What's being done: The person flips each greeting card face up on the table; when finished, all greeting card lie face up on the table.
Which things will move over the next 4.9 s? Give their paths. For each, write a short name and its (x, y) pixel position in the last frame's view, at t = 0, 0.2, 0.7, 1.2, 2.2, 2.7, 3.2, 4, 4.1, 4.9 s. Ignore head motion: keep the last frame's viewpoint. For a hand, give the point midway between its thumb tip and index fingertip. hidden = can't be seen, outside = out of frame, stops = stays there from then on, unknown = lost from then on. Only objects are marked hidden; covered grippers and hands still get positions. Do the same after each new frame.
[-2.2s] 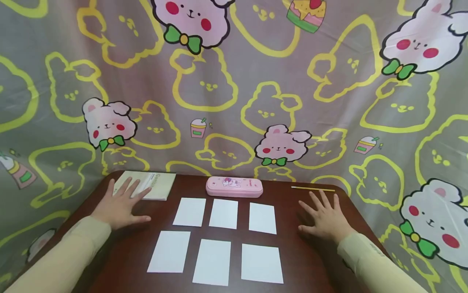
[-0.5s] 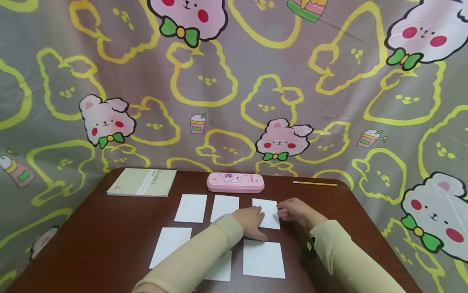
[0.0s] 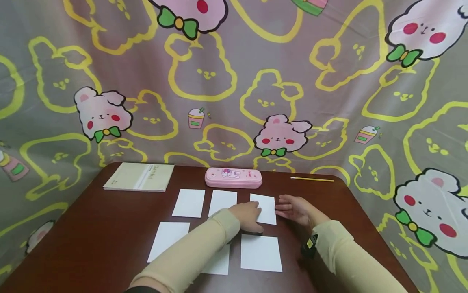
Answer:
sunflower greeting card: (263, 209) (263, 209) (263, 209) (263, 206) (260, 188) (261, 191) (262, 201) (259, 205) stops
left hand: (262, 220) (261, 220) (261, 219) (260, 221) (249, 186) (247, 188) (248, 199) (251, 202) (248, 199) (225, 208)
right hand: (280, 199) (280, 199) (275, 200) (278, 196) (277, 188) (276, 194) (277, 200) (273, 204) (274, 203) (242, 197)

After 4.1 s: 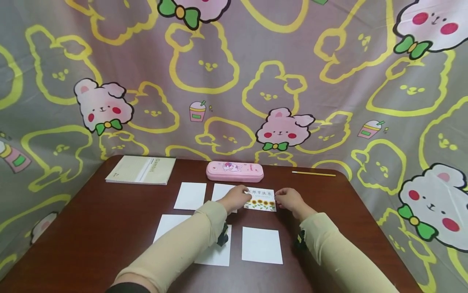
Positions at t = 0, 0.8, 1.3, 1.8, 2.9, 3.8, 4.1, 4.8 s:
greeting card with four red characters: (224, 195) (224, 195) (225, 197) (225, 193) (224, 184) (219, 180) (218, 168) (226, 171)
left hand: (249, 193) (227, 203) (227, 206) (228, 201) (215, 178) (211, 170) (207, 167) (213, 173)
right hand: (275, 198) (244, 191) (236, 190) (239, 187) (239, 185) (234, 187) (227, 192) (235, 185)

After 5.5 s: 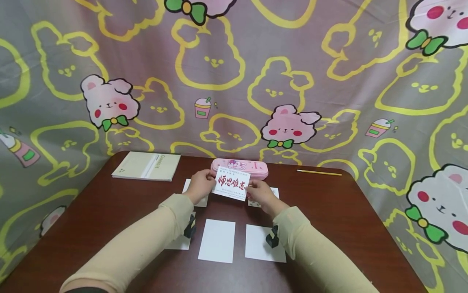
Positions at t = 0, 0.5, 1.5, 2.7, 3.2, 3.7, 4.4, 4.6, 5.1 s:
greeting card with four red characters: (231, 183) (230, 190) (228, 193) stops
greeting card with five red characters: (195, 194) (195, 194) (195, 194) (195, 194) (194, 193) (194, 193) (190, 174) (190, 178) (192, 180)
left hand: (214, 180) (215, 187) (217, 189) (200, 196) (194, 199) (195, 201) (188, 174) (189, 171) (185, 169)
right hand: (245, 188) (246, 189) (240, 189) (228, 186) (206, 190) (205, 189) (204, 184) (210, 181) (209, 190)

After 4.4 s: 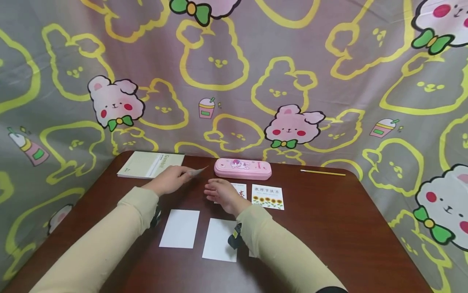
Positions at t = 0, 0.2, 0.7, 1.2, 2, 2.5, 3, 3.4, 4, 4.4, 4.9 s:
greeting card with five red characters: (195, 173) (194, 177) (196, 180) (189, 195) (201, 178) (203, 170) (198, 180) (195, 186) (193, 189) stops
left hand: (192, 173) (193, 171) (190, 168) (195, 179) (189, 163) (185, 166) (182, 171) (180, 174) (180, 188) (182, 196) (183, 196)
right hand: (208, 183) (213, 181) (213, 189) (208, 194) (211, 190) (213, 184) (211, 190) (210, 190) (205, 190) stops

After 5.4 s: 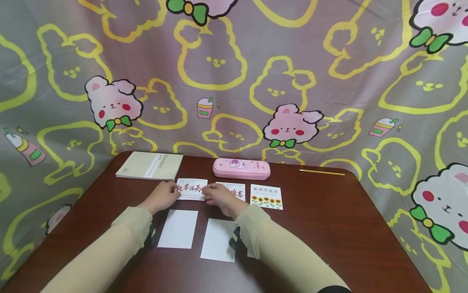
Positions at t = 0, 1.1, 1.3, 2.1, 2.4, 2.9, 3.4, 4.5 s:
pink carnation greeting card: (178, 229) (180, 226) (181, 225) (176, 214) (177, 209) (177, 210) (180, 214) (173, 219)
left hand: (178, 193) (186, 233) (187, 229) (174, 213) (168, 203) (168, 200) (162, 208) (157, 209)
right hand: (201, 192) (194, 216) (195, 213) (192, 197) (192, 202) (197, 205) (197, 212) (192, 214)

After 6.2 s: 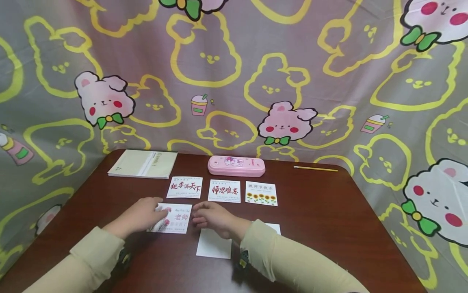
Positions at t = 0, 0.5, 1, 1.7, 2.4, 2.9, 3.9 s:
greeting card with long red inscription: (214, 243) (214, 243) (214, 243) (217, 232) (217, 237) (218, 226) (217, 202)
left hand: (164, 208) (207, 230) (216, 253) (217, 246) (216, 249) (219, 235) (204, 199)
right hand: (193, 213) (226, 208) (238, 218) (231, 215) (225, 222) (229, 209) (235, 198)

